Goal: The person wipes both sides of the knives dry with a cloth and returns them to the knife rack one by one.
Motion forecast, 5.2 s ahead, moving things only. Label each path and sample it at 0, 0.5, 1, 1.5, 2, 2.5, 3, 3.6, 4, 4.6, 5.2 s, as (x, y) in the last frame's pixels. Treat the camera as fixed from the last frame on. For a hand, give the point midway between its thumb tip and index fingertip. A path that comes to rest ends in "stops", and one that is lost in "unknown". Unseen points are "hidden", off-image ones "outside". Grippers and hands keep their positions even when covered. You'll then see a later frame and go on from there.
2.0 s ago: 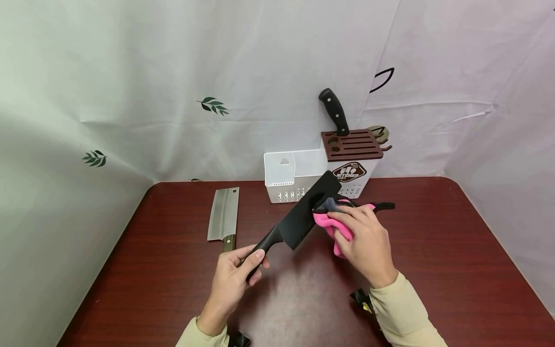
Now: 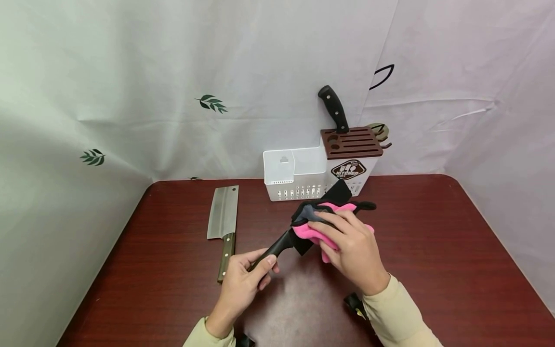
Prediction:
black cleaver: (297, 235) (301, 236) (302, 237) (301, 236) (296, 229) (290, 223) (284, 220) (280, 207) (274, 197) (280, 166) (309, 106)
pink and gray cloth: (319, 225) (331, 214) (343, 208) (354, 206) (354, 207) (343, 214) stops
left hand: (272, 263) (273, 265) (273, 267) (271, 265) (264, 260) (260, 254) (252, 249) (241, 231) (232, 207) (250, 151) (291, 83)
right hand: (310, 232) (323, 218) (339, 208) (348, 204) (349, 205) (337, 215) (338, 216) (341, 215) (342, 215) (339, 216) (337, 217)

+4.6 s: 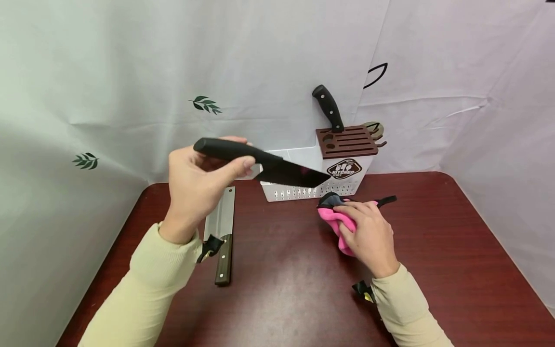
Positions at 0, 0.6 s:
black cleaver: (273, 167) (301, 106)
left hand: (243, 152) (283, 83)

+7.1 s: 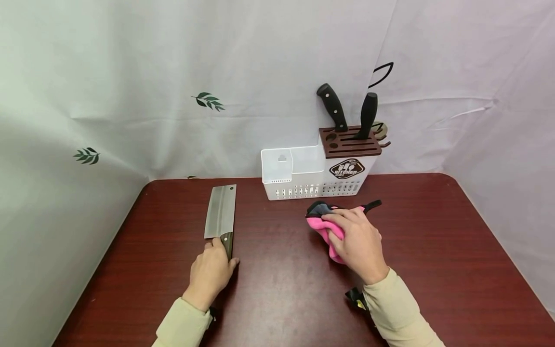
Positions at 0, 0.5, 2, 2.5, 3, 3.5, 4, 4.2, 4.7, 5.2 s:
steel cleaver with wooden handle: (221, 222) (221, 222) (221, 209) (234, 204) (257, 210) (277, 218) (294, 229) (299, 231) (312, 239) (314, 238)
pink and gray cloth: (330, 224) (329, 224) (329, 224) (331, 221) (330, 215) (326, 216) (319, 220) (313, 224) (306, 238) (307, 236)
left hand: (222, 257) (220, 261) (215, 247) (226, 248) (245, 256) (260, 267) (273, 276) (277, 279) (283, 283) (284, 281)
right hand: (322, 226) (322, 226) (322, 225) (325, 221) (326, 216) (322, 219) (312, 229) (308, 236) (298, 249) (299, 247)

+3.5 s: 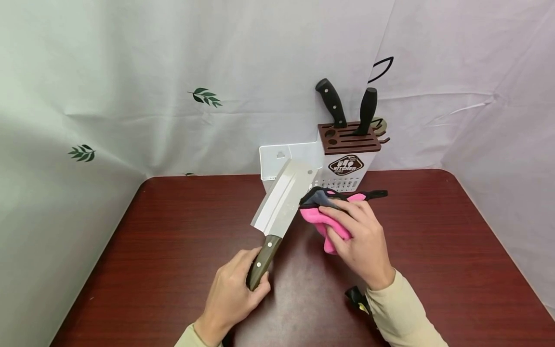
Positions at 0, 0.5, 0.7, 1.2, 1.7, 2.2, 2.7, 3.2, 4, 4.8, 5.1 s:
steel cleaver with wooden handle: (276, 216) (293, 227) (297, 229) (311, 236) (313, 235) (315, 228) (313, 227) (311, 227) stops
pink and gray cloth: (325, 213) (318, 218) (312, 222) (305, 235) (306, 234) (310, 228) (316, 223) (323, 216) (338, 205) (355, 199) (355, 200)
left hand: (258, 265) (271, 274) (276, 277) (282, 280) (283, 279) (286, 273) (285, 272) (285, 272) (285, 271) stops
right hand: (321, 216) (311, 227) (307, 234) (297, 247) (298, 244) (305, 235) (309, 230) (317, 222) (335, 206) (353, 197) (354, 199)

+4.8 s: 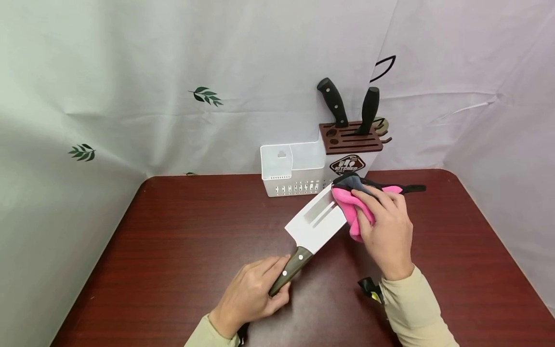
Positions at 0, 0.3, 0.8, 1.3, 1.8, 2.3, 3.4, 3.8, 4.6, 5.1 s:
pink and gray cloth: (356, 200) (357, 201) (353, 204) (345, 210) (333, 218) (324, 226) (320, 223) (330, 216) (351, 204) (360, 203)
right hand: (355, 198) (356, 199) (353, 204) (342, 213) (326, 228) (316, 237) (311, 230) (320, 221) (347, 203) (355, 199)

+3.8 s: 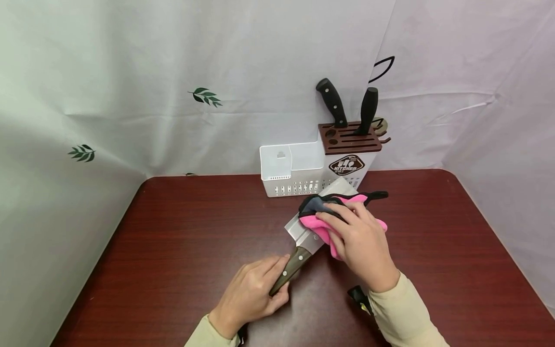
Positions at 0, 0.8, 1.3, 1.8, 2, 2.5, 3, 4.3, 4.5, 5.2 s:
steel cleaver with wooden handle: (312, 227) (313, 226) (308, 223) (299, 215) (300, 215) (300, 218) (300, 217) (297, 220) (299, 219) (301, 219)
pink and gray cloth: (329, 216) (350, 204) (359, 203) (357, 203) (360, 200) (366, 194) (365, 194) (330, 210) (321, 217) (310, 228)
left hand: (284, 272) (284, 272) (281, 269) (274, 262) (273, 262) (272, 263) (276, 263) (266, 254) (264, 254) (273, 260)
right hand: (319, 221) (346, 202) (354, 199) (354, 201) (358, 197) (365, 192) (365, 192) (327, 213) (315, 223) (296, 240)

